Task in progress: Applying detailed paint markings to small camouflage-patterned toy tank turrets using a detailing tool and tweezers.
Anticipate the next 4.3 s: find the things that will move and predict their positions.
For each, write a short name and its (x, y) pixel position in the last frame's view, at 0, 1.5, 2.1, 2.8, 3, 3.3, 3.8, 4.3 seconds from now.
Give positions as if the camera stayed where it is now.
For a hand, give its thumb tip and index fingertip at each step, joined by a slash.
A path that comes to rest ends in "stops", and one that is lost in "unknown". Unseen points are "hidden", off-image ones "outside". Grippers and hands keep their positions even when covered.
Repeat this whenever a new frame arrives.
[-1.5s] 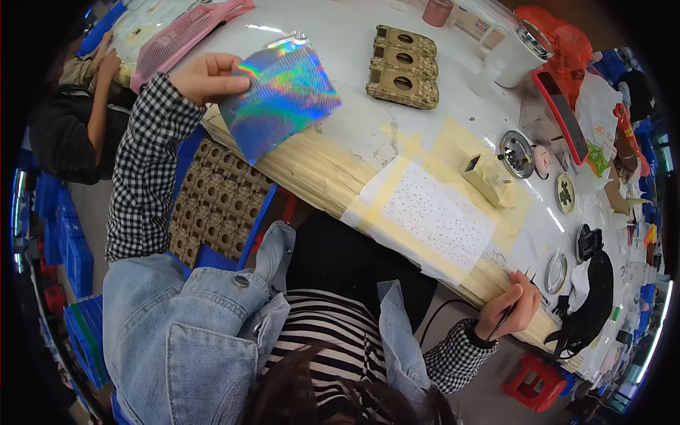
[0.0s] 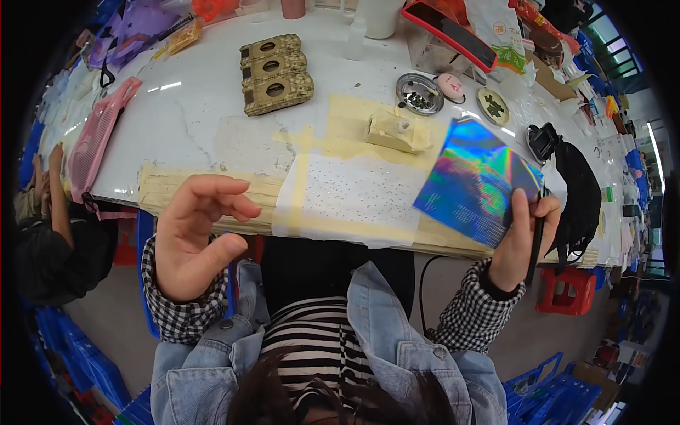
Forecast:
holographic foil sheet: (476, 183) (501, 169) stops
black tweezers: (538, 236) (377, 299) (392, 292) (437, 275) (438, 280) (453, 270) (486, 291) (461, 268)
camouflage toy tank hull: (277, 93) (319, 295) (299, 295) (366, 262) (365, 266) (384, 256) (439, 271) (411, 246)
bunch of camouflage toy tank hulls: (177, 314) (177, 314) (177, 314) (181, 310) (181, 313) (142, 291) (264, 143) (260, 95)
left hand: (244, 243)/(238, 183) (305, 334)/(304, 289) (210, 316)/(197, 315) (185, 316)/(172, 313) (188, 318)/(179, 316) (148, 301)/(139, 301) (255, 148)/(251, 123) (248, 111)/(247, 88)
right hand: (519, 194)/(537, 211) (330, 322)/(362, 297) (346, 315)/(396, 267) (385, 290)/(438, 253) (386, 291)/(438, 256) (405, 279)/(454, 246) (448, 291)/(487, 269) (410, 280)/(456, 255)

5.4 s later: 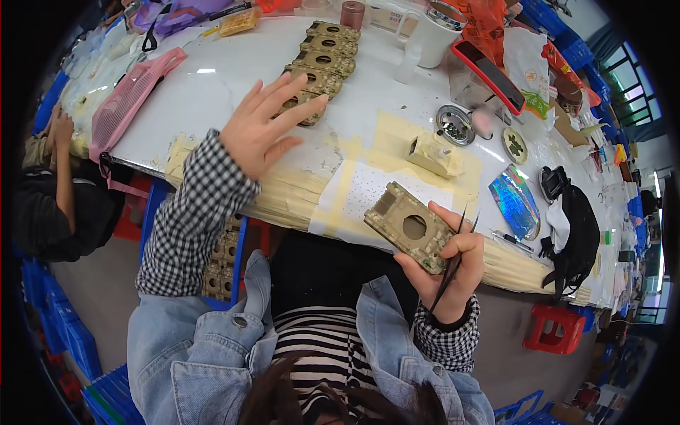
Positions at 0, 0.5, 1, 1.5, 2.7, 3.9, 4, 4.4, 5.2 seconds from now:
black tweezers: (453, 263) (427, 266) (478, 191) (468, 185) (446, 217) (472, 188) (471, 184) (453, 243) (433, 218)
camouflage toy tank hull: (410, 227) (377, 229) (336, 149) (368, 173) (376, 174) (372, 173) (372, 173) (306, 164) (327, 175)
thin wooden applicator stick: hidden hidden hidden (452, 142) (405, 190) (455, 151) stops
left hand: (294, 137)/(319, 96) (349, 241)/(367, 179) (291, 120)/(345, 117) (335, 139)/(380, 143) (345, 145)/(384, 148) unknown
right hand: (396, 255)/(446, 247) (362, 266)/(417, 249) (465, 162)/(474, 150) (452, 155)/(459, 148) (410, 194)/(416, 185) (463, 151)/(471, 150) (455, 155)/(469, 146) (452, 255)/(450, 207) (401, 212)/(402, 205)

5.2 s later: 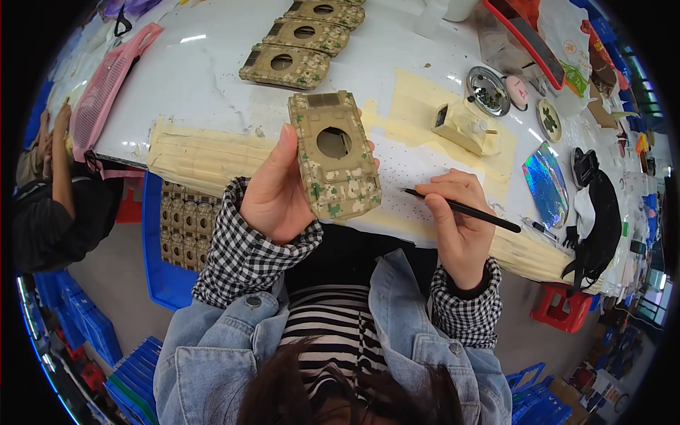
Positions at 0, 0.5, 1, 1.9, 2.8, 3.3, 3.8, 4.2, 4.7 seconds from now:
black tweezers: (463, 208) (462, 208) (462, 207) (462, 206) (491, 221) (457, 219) (453, 219) stops
camouflage toy tank hull: (335, 154) (333, 154) (333, 154) (334, 153) (351, 158) stops
right hand: (426, 198)/(427, 189) (424, 198)/(425, 188) (424, 198)/(424, 187) (426, 196)/(425, 187) (448, 209)/(443, 192) (405, 207)/(397, 183) (398, 205)/(392, 185) unknown

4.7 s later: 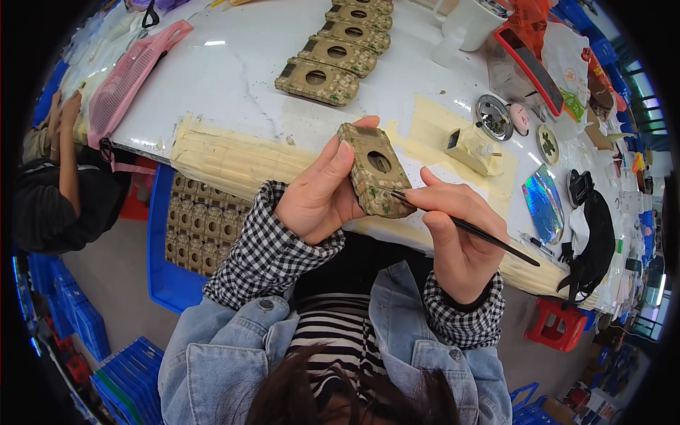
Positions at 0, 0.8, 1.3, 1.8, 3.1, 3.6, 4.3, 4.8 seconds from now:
black tweezers: (465, 226) (535, 225) (511, 184) (501, 233) (512, 184) (525, 205) (503, 237) (501, 236)
camouflage toy tank hull: (377, 170) (370, 171) (386, 182) (406, 198) (382, 198) (379, 201) (397, 208) (395, 209)
thin wooden applicator stick: (496, 154) (496, 154) (494, 151) (455, 209) (494, 145) (490, 152) stops
left hand: (340, 139)/(378, 124) (324, 139)/(367, 125) (337, 151)/(388, 143) (366, 165)/(410, 163) (337, 163)/(389, 155) (337, 164)/(390, 157) (358, 165)/(413, 169) (360, 164)/(411, 170)
right hand: (418, 212)/(416, 195) (529, 191)/(526, 182) (500, 157)/(506, 153) (469, 210)/(474, 198) (504, 151)/(512, 150) (523, 179)/(528, 160) (488, 224)/(481, 221) (484, 224)/(479, 221)

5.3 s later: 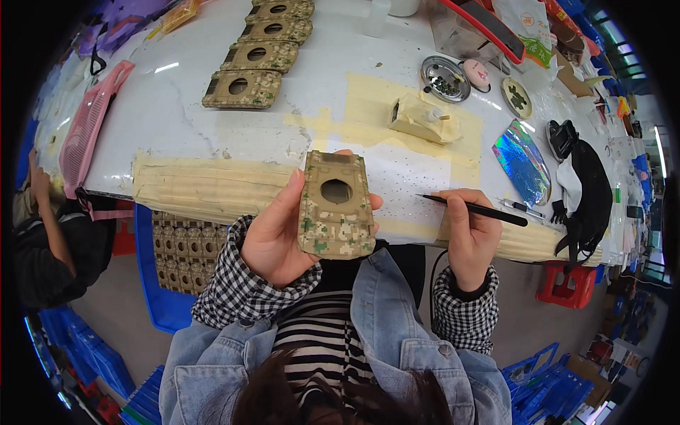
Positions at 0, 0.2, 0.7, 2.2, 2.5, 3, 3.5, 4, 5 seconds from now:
black tweezers: (473, 208) (475, 209) (475, 209) (474, 207) (477, 207) (480, 194) (477, 193) (482, 199) (446, 262)
camouflage toy tank hull: (337, 203) (337, 202) (336, 202) (335, 202) (336, 202) (336, 202) (339, 203) (342, 204) (338, 240)
right hand: (451, 198)/(445, 196) (454, 199)/(448, 197) (453, 198)/(447, 197) (453, 197)/(447, 195) (456, 197)/(448, 196) (459, 189)/(451, 188) (454, 189)/(446, 187) (454, 196)/(451, 189) (406, 243)/(420, 221)

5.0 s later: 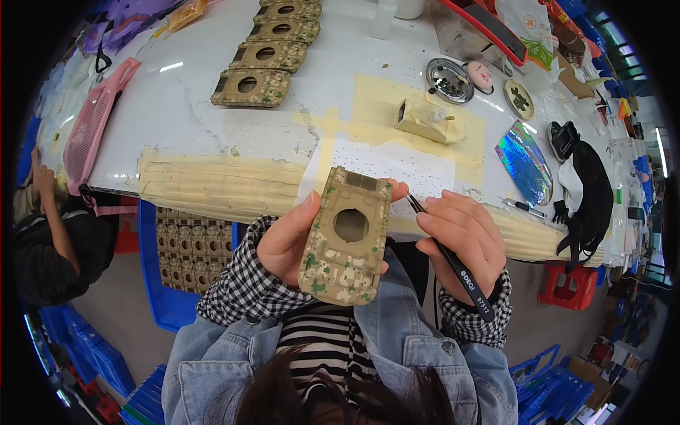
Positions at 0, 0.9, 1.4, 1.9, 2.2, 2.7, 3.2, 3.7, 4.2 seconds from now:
black tweezers: (450, 257) (444, 267) (435, 267) (434, 264) (456, 249) (470, 215) (459, 215) stops
camouflage toy tank hull: (346, 236) (343, 231) (341, 233) (338, 234) (339, 231) (372, 193) (376, 197) stops
left hand: (315, 184)/(381, 176) (301, 175)/(380, 171) unknown
right hand: (412, 240)/(426, 217) (408, 256)/(425, 227) (401, 244)/(416, 219) (401, 243)/(414, 218) (426, 247)/(433, 217) (476, 206)/(437, 204) (454, 207)/(422, 203) (449, 208)/(418, 202) (451, 209)/(421, 207)

